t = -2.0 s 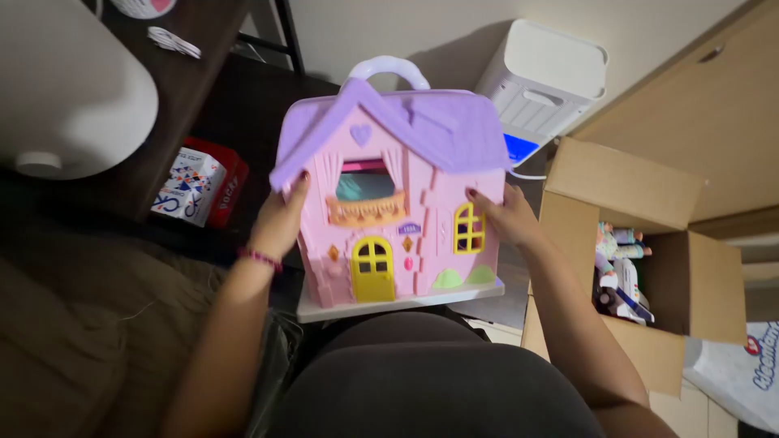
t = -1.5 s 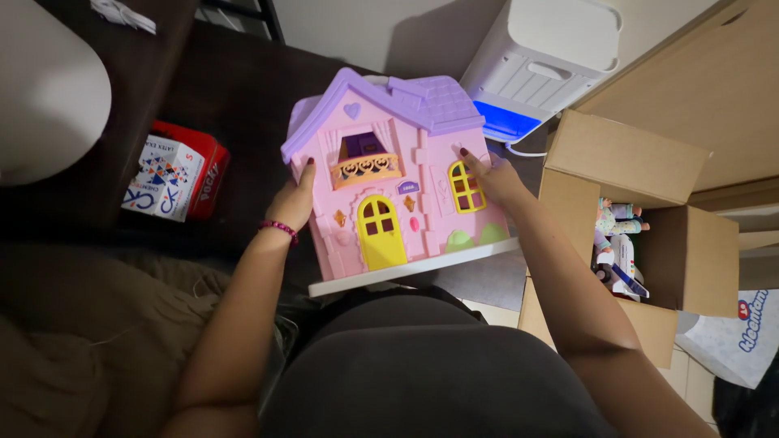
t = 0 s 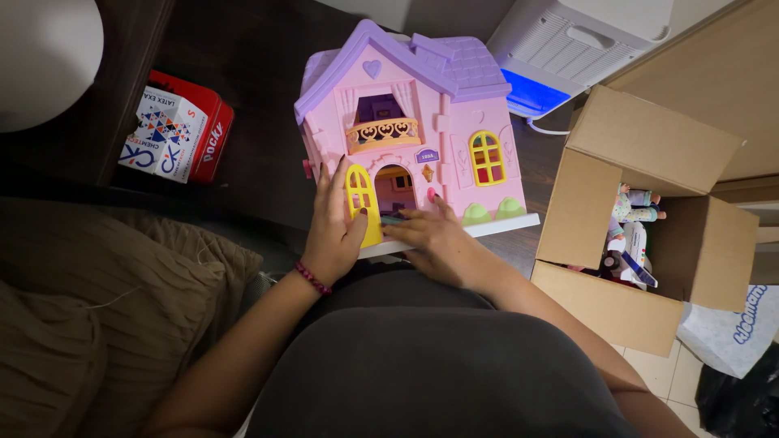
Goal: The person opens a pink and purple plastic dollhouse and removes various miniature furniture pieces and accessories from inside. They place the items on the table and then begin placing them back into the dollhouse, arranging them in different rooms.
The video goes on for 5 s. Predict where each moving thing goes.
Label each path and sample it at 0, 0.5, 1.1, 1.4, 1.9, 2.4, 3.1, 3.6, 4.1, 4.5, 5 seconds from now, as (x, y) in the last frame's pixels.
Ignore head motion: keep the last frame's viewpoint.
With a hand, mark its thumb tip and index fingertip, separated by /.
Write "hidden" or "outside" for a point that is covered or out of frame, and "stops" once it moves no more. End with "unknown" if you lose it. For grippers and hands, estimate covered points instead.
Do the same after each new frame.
pink and purple dollhouse: (410, 142) (416, 140) (409, 132) (415, 134) (402, 143) (412, 159) (406, 162) (399, 158) (392, 160) (437, 171) (510, 180)
left hand: (361, 212)/(342, 160) (413, 254)/(403, 203) (420, 236)/(422, 209) (426, 234)/(425, 222) (313, 171)/(290, 164) (340, 195)/(310, 174) (335, 198)/(309, 167) (325, 196)/(302, 178) (328, 199)/(325, 163) (428, 197)/(413, 125) (689, 255)/(685, 130)
right hand: (409, 257)/(387, 236) (437, 242)/(436, 222) (514, 200)/(506, 177) (517, 203)/(503, 172) (499, 191)/(493, 161) (483, 178)/(496, 155) (388, 191)/(391, 137) (392, 169)/(393, 135) (426, 153)/(435, 125) (518, 144)/(528, 118) (640, 195)/(620, 183)

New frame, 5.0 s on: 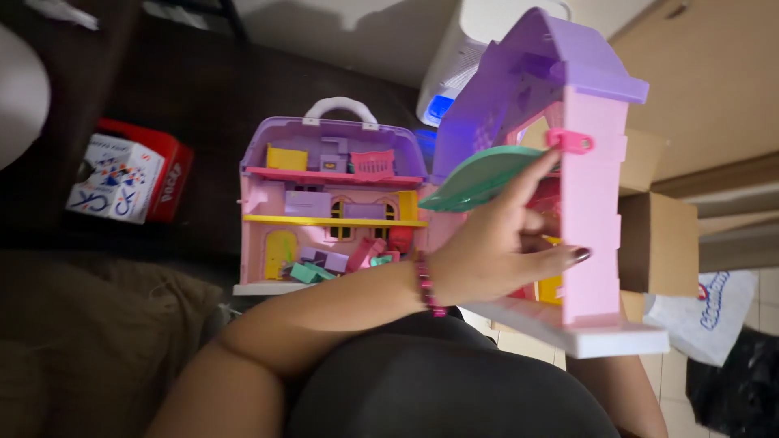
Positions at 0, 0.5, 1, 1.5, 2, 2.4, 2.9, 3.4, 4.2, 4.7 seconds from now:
pink and purple dollhouse: (438, 204) (432, 200) (409, 193) (409, 188) (411, 188) (413, 189) (419, 196) (412, 201) stops
red and blue toy car: (400, 238) (400, 238) (400, 238) (400, 238) (400, 238) (400, 238) (400, 238) (393, 238) (379, 238) (372, 215)
purple toy sink unit: (324, 259) (324, 259) (324, 259) (324, 259) (324, 259) (324, 259) (324, 259) (302, 254) (282, 232) (229, 197)
teal toy toilet: (309, 274) (309, 274) (309, 274) (309, 274) (309, 274) (309, 274) (309, 274) (292, 262) (255, 250) (236, 230)
left hand: (574, 263)/(555, 149) (663, 274)/(649, 179) (427, 242)/(433, 220) (342, 283)/(360, 235) (347, 279)/(363, 234) (344, 243)/(342, 221) (294, 216)/(283, 208) (307, 274)/(300, 244) (279, 250)/(270, 233) (238, 218)/(229, 212)
right hand: (565, 205)/(549, 195) (737, 240)/(659, 202) (609, 249)/(599, 209) (577, 213)/(619, 191) (536, 204)/(537, 192) (536, 207)/(554, 184) (526, 217)/(534, 193) (382, 251)/(361, 233) (389, 232)/(373, 224) (377, 188)/(342, 210)

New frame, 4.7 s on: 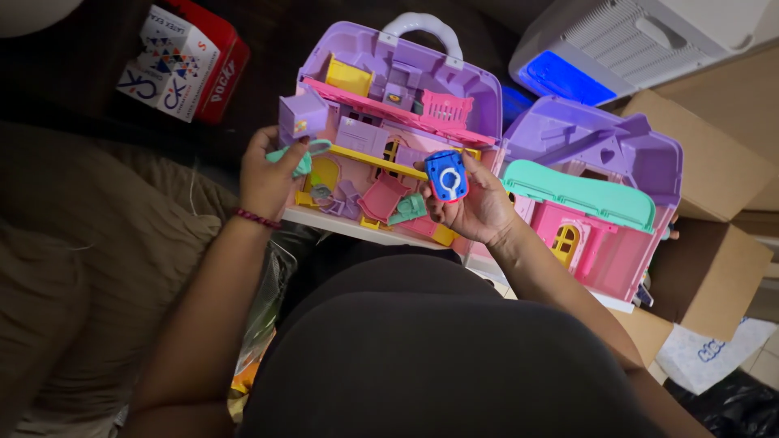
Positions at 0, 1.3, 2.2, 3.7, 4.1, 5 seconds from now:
pink and purple dollhouse: (493, 164) (493, 164) (493, 164) (513, 161) (542, 150) (585, 109)
red and blue toy car: (447, 176) (262, 85) (298, 104) stops
purple toy sink unit: (302, 117) (260, 74) (269, 72) stops
teal toy toilet: (299, 156) (254, 116) (270, 103) stops
left hand: (302, 142)/(292, 132) (257, 104)/(234, 102) (289, 137)/(255, 100) (323, 106)/(318, 105) (324, 88)/(324, 84) (338, 29)/(340, 25)
right hand: (467, 150)/(419, 163) (274, 105)/(259, 66) (310, 137)/(304, 88) (585, 198)/(590, 184) (609, 199)/(614, 198) (622, 198)/(636, 174)

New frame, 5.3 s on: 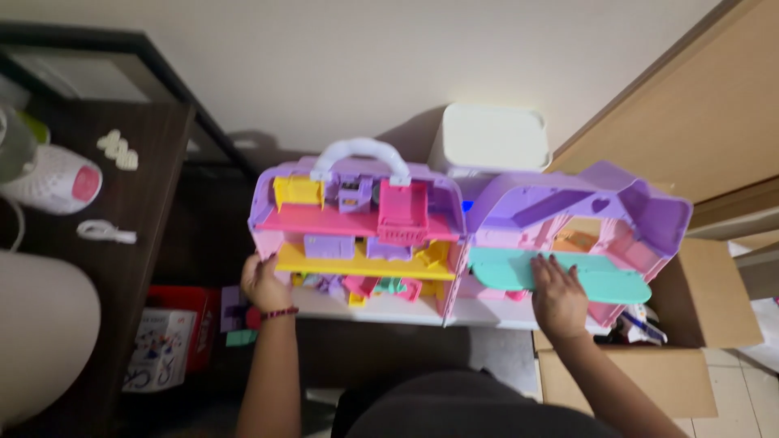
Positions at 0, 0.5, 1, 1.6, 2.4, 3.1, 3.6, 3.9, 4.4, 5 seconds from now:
pink and purple dollhouse: (463, 243) (468, 244) (460, 240) (446, 216) (443, 239) (443, 239) (443, 239) (443, 239) (443, 239) (447, 227)
red and blue toy car: (253, 318) (253, 318) (253, 318) (253, 318) (253, 318) (260, 352) (331, 327) (337, 320) stops
teal toy toilet: (241, 337) (241, 337) (241, 337) (241, 337) (241, 337) (241, 337) (241, 337) (241, 337) (292, 330) (309, 328)
pink toy bed: (403, 211) (403, 211) (403, 211) (403, 211) (379, 331) (391, 319) stops
teal toy bathtub: hidden hidden hidden hidden (373, 221) (364, 232) (382, 246) (435, 306) (428, 294) (442, 296)
left hand: (272, 257)/(270, 252) (280, 269)/(274, 257) (295, 270)/(280, 269) (288, 249)/(273, 247) (383, 333)/(355, 310) (297, 355)/(261, 338) (350, 356)/(324, 325) (309, 356)/(271, 338) (326, 353)/(299, 324) (275, 263)/(254, 244)
right hand: (542, 278)/(535, 260) (535, 300)/(529, 264) (527, 287)/(510, 255) (504, 252)/(491, 223) (419, 365)/(396, 333) (370, 288)/(356, 253) (381, 299)/(377, 268) (437, 346)/(432, 312) (417, 341)/(410, 306) (497, 267)/(506, 231)

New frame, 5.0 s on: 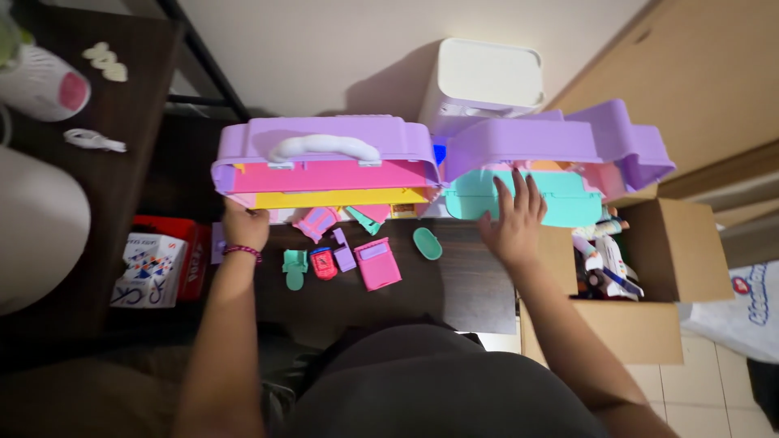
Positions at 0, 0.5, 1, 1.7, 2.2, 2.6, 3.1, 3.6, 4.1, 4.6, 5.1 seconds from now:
teal and pink toy vanity: (368, 217) (368, 217) (368, 217) (368, 217) (368, 217) (368, 217) (368, 217) (368, 217) (368, 217) (368, 217) (358, 241)
small purple toy chair: hidden hidden (297, 138) (297, 138) (297, 138) (297, 138) (292, 134) (415, 278) (428, 279) hidden hidden
small purple toy chair: hidden hidden (392, 128) (392, 128) (392, 128) (392, 128) (394, 131) (450, 259) (453, 265) stops
left hand: (264, 205)/(242, 184) (260, 204)/(231, 184) (257, 200)/(228, 176) (256, 207)/(218, 177) (256, 206)/(217, 172) (295, 202)/(279, 174) (314, 151)/(307, 143) (414, 270)/(417, 265) (427, 292)/(434, 285) (434, 363)/(440, 344) outside
right hand: (485, 214)/(498, 177) (495, 203)/(477, 169) (496, 200)/(475, 170) (499, 202)/(479, 174) (485, 208)/(483, 170) (437, 225)/(430, 191) (370, 163)/(386, 133) (454, 290)/(449, 268) (470, 309)/(458, 294) (382, 278)/(375, 241) (371, 265)/(365, 253)

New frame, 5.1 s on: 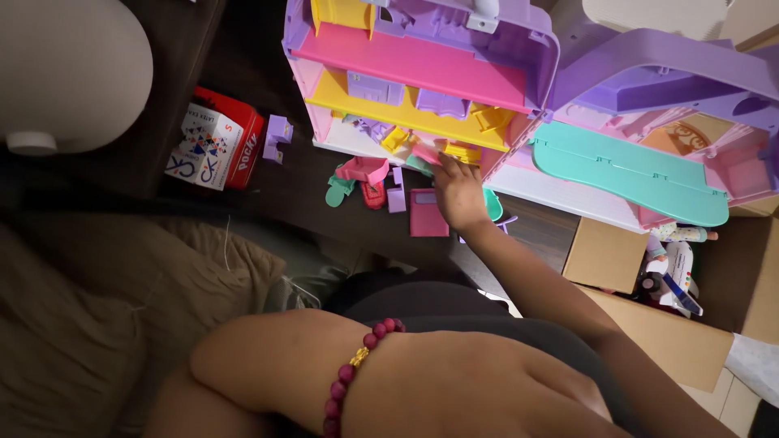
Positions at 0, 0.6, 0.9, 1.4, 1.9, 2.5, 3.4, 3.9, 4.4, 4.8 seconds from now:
teal and pink toy vanity: (425, 159) (479, 224) (484, 256) stops
small yellow toy table: (394, 139) (394, 139) (412, 144) (443, 154) (445, 182) (445, 182) hidden hidden hidden hidden
yellow toy shelf piece: (463, 153) (463, 153) (467, 138) (458, 172) (472, 206) (474, 198) (470, 231) hidden hidden hidden
small yellow toy chair: hidden hidden hidden hidden hidden hidden (353, 122) (375, 130) (399, 140) (449, 190)
small purple toy stool: (377, 129) (377, 129) (377, 129) (377, 129) (377, 129) (377, 129) (408, 162) (443, 177) hidden hidden
left hand: outside (486, 215)/(509, 192) (436, 162)/(446, 123) (442, 167)/(454, 157) (427, 179)/(432, 154) (382, 133)/(370, 102) (390, 193)/(392, 178) (373, 125)/(367, 101) (394, 152)/(394, 134) (432, 203)/(437, 184)
right hand: (438, 184)/(435, 168) (492, 221)/(496, 199) (470, 167)/(476, 131) (472, 175)/(470, 160) (487, 218)/(483, 194) (468, 221)/(465, 199) (417, 171)/(408, 146) (452, 194)/(445, 173) (411, 145)/(402, 127) (452, 176)/(453, 165)

